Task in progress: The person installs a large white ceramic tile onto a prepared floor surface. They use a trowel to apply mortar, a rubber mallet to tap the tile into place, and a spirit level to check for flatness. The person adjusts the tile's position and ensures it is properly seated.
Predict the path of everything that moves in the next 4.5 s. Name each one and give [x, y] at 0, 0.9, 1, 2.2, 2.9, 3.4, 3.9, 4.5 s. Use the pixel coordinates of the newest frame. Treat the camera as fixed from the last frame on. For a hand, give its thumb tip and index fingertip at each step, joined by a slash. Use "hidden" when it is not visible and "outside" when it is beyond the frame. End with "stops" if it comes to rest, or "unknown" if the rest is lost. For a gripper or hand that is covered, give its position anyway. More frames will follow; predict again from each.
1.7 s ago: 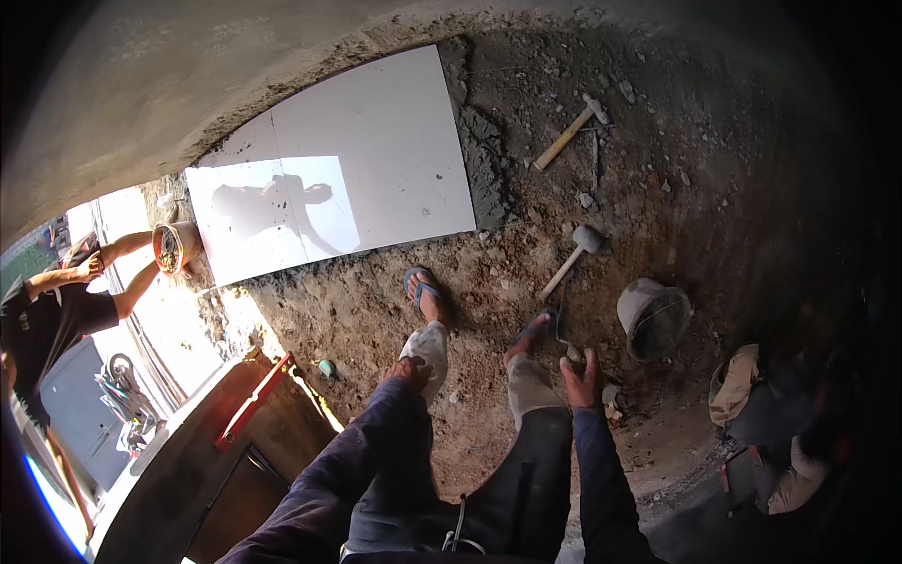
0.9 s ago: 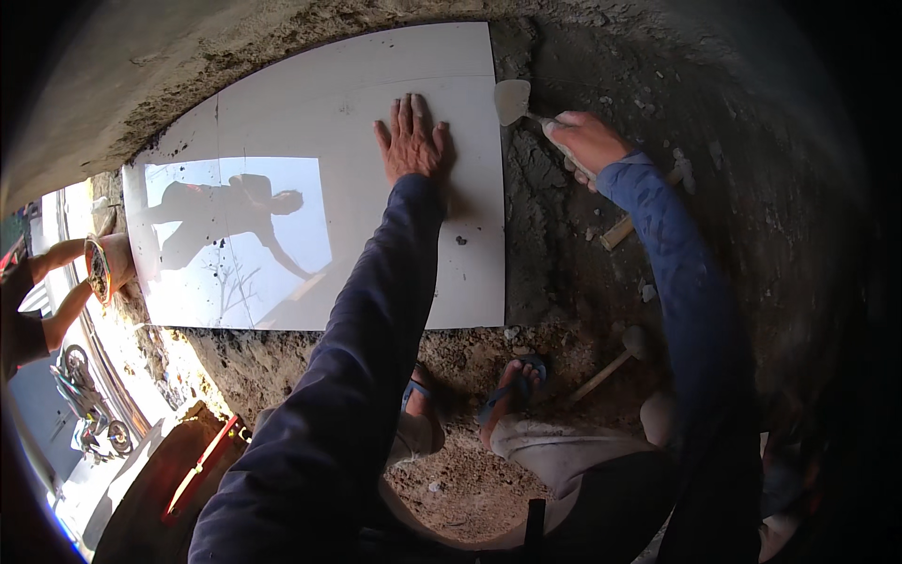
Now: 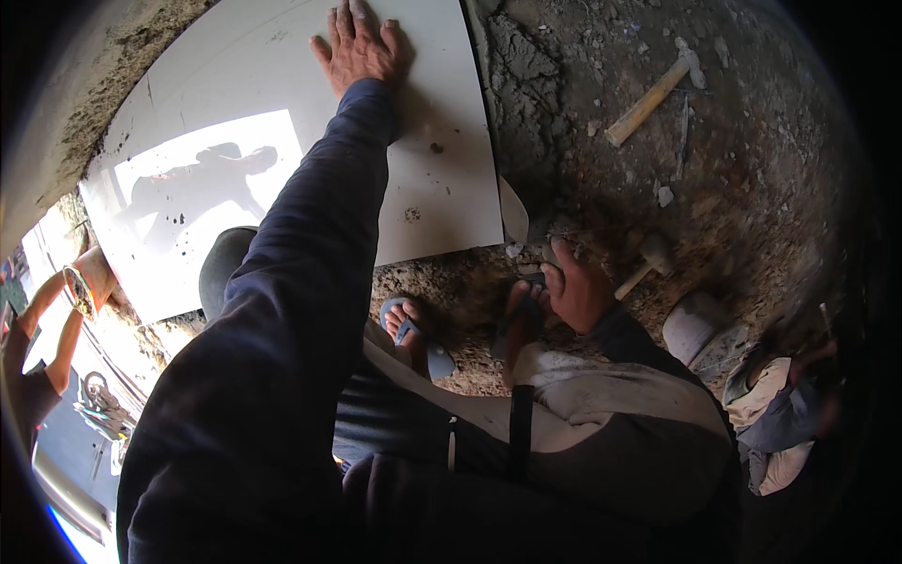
metal mortar trowel: [517, 233] [532, 227] [532, 225] [503, 55] [479, 34] [490, 21] outside outside
right hand: [547, 271]/[552, 241] [557, 259]/[565, 239] [561, 260]/[569, 238] [528, 87]/[543, 70] [509, 58]/[524, 47] [519, 43]/[529, 24] outside outside

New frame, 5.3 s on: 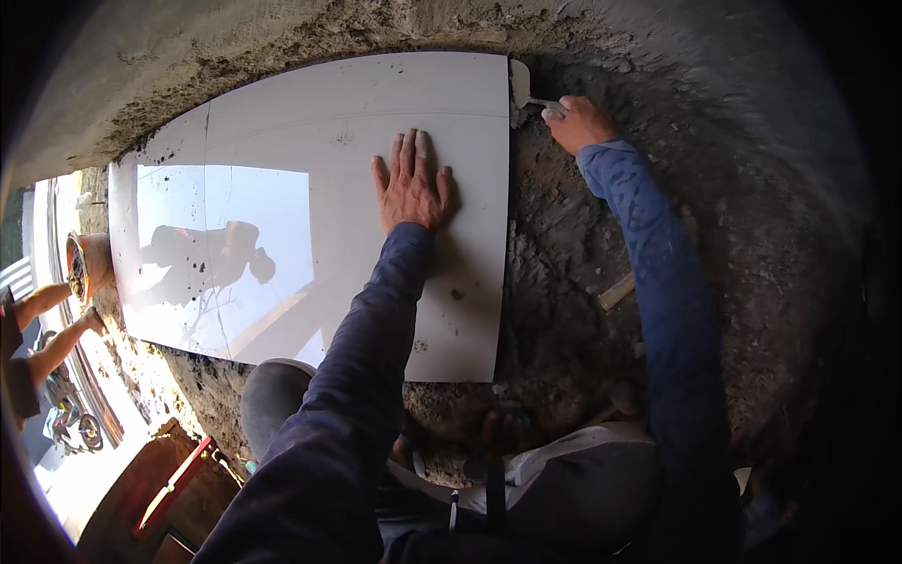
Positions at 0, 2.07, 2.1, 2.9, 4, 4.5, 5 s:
metal mortar trowel: [527, 93] [551, 102] [544, 111] [556, 167] [516, 237] [509, 270] [511, 241]
right hand: [546, 109]/[567, 98] [564, 139]/[582, 126] [562, 146]/[581, 131] [575, 200]/[592, 185] [529, 280]/[545, 261] [519, 312]/[534, 293] [529, 277]/[543, 257]

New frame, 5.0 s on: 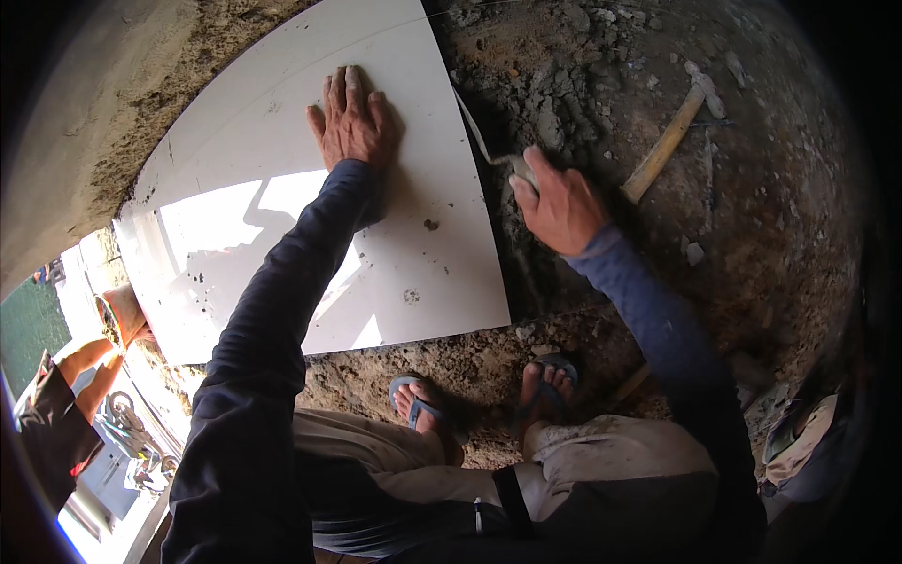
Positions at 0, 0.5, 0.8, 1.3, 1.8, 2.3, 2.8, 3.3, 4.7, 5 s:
metal mortar trowel: [485, 149] [490, 79] [536, 70] [677, 165] [731, 329] hidden hidden hidden hidden hidden
rubber mallet with wooden handle: [633, 381] [633, 381] [633, 381] [633, 381] [633, 381] [667, 353] [351, 161] [289, 61] [278, 58] [316, 98]
left hand: [375, 97]/[348, 69] [372, 101]/[346, 71] [378, 99]/[350, 69] [493, 261]/[493, 204] [422, 221]/[420, 178] [340, 116]/[315, 95] [235, 95]/[216, 99] [231, 93]/[210, 95] [184, 129]/[164, 142] [278, 176]/[244, 162]
right hand: [519, 185]/[533, 158] [527, 111]/[538, 93] [559, 104]/[573, 89] [677, 225]/[680, 215] [708, 359]/[714, 358] [660, 347]/[671, 341] [658, 225]/[659, 205] [337, 86]/[364, 73] [310, 97]/[321, 133] [456, 116]/[467, 138]

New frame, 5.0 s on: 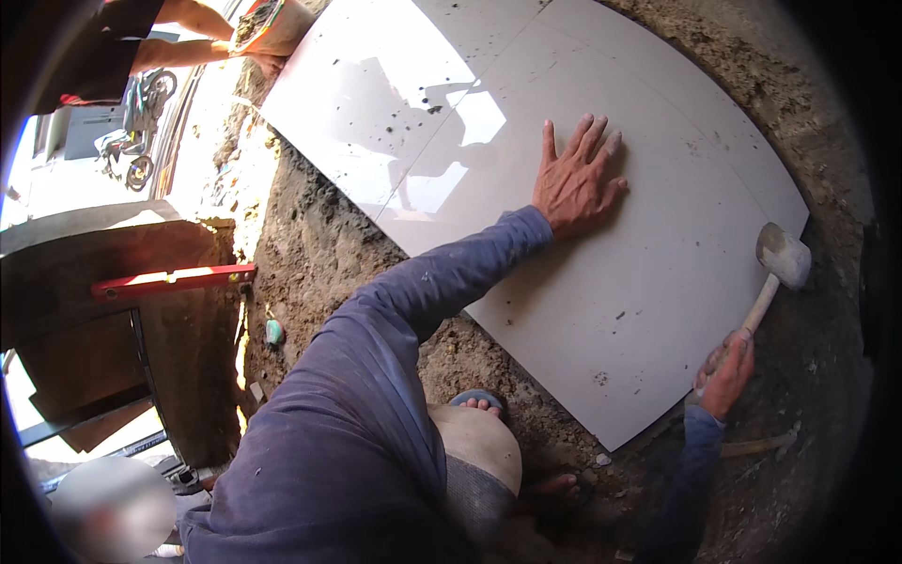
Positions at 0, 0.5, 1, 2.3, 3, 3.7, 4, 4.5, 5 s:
rubber mallet with wooden handle: [774, 278] [697, 290] [646, 299] [682, 418] [695, 404] [697, 404] [692, 376] [749, 250] [764, 206]
left hand: [613, 172]/[603, 121] [470, 152]/[414, 141] [466, 149]/[416, 137] [627, 332]/[638, 282] [626, 331]/[637, 281] [628, 329]/[639, 278] [625, 332]/[636, 283] [603, 99]/[563, 64] [662, 144]/[647, 98]
right hand: [743, 333]/[727, 342] [693, 347]/[704, 323] [661, 356]/[670, 338] [661, 444]/[672, 431] [674, 432]/[682, 421] [675, 424]/[685, 411] [670, 417]/[687, 397] [738, 307]/[741, 305] [740, 262]/[739, 274]

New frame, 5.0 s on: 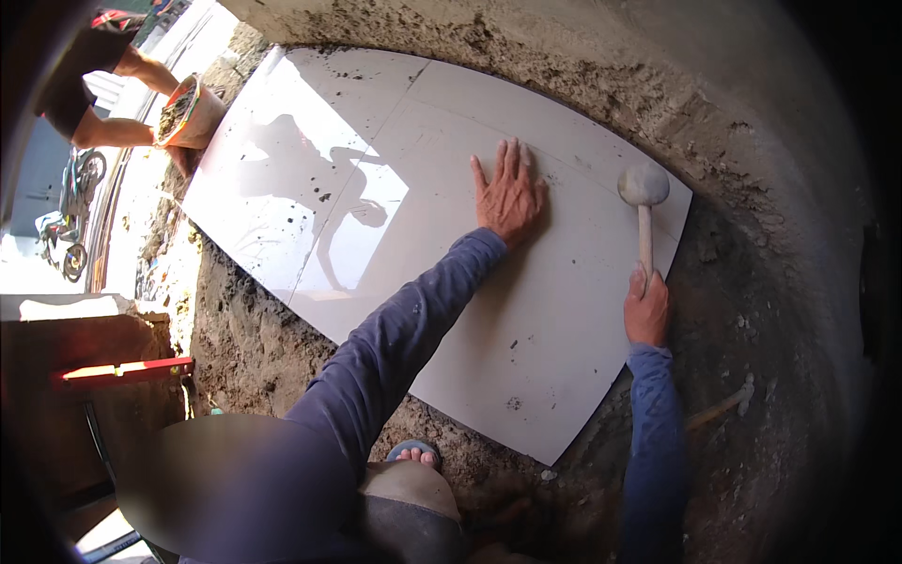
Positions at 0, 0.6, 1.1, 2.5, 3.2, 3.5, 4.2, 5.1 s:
rubber mallet with wooden handle: [644, 207] [679, 233] [677, 215] [688, 222] [647, 242] [655, 224] [675, 233] [550, 222]
right hand: [636, 265]/[641, 276] [650, 283]/[649, 293] [653, 269]/[658, 284] [658, 272]/[661, 279] [635, 299]/[642, 314] [636, 289]/[642, 304] [650, 293]/[640, 301] [552, 287]/[567, 298]

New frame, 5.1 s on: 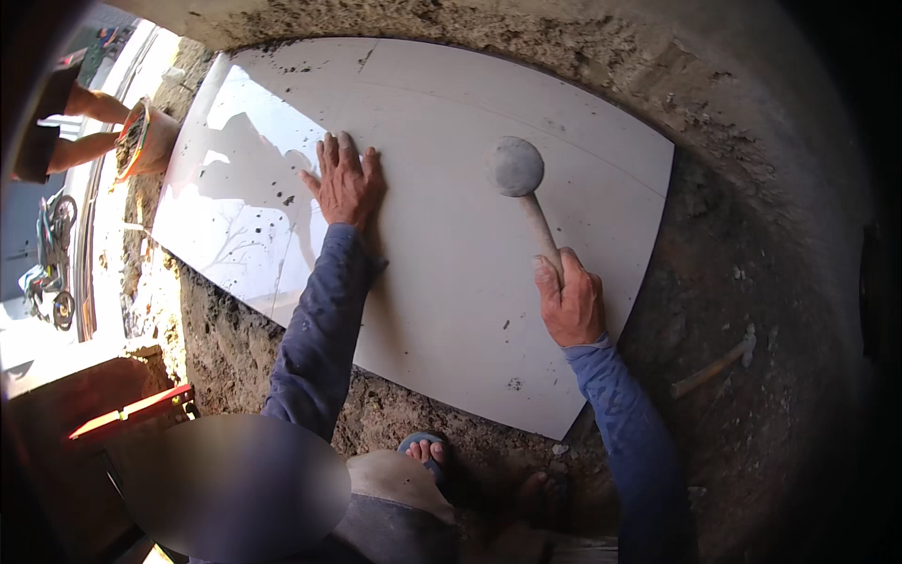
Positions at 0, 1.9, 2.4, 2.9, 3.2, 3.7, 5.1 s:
rubber mallet with wooden handle: [526, 190] [514, 314] [555, 353] [582, 362] [613, 311] [645, 237] [622, 304]
left hand: [370, 152]/[338, 134] [327, 283]/[290, 266] [442, 298]/[413, 255] [510, 371]/[512, 322] [448, 225]/[417, 187] [346, 178]/[307, 169] [368, 130]/[357, 116]
right hand: [537, 260]/[553, 269] [543, 370]/[554, 356] [586, 396]/[599, 382] [596, 404]/[606, 395] [616, 365]/[625, 353] [639, 304]/[635, 299] [623, 362]/[624, 363]

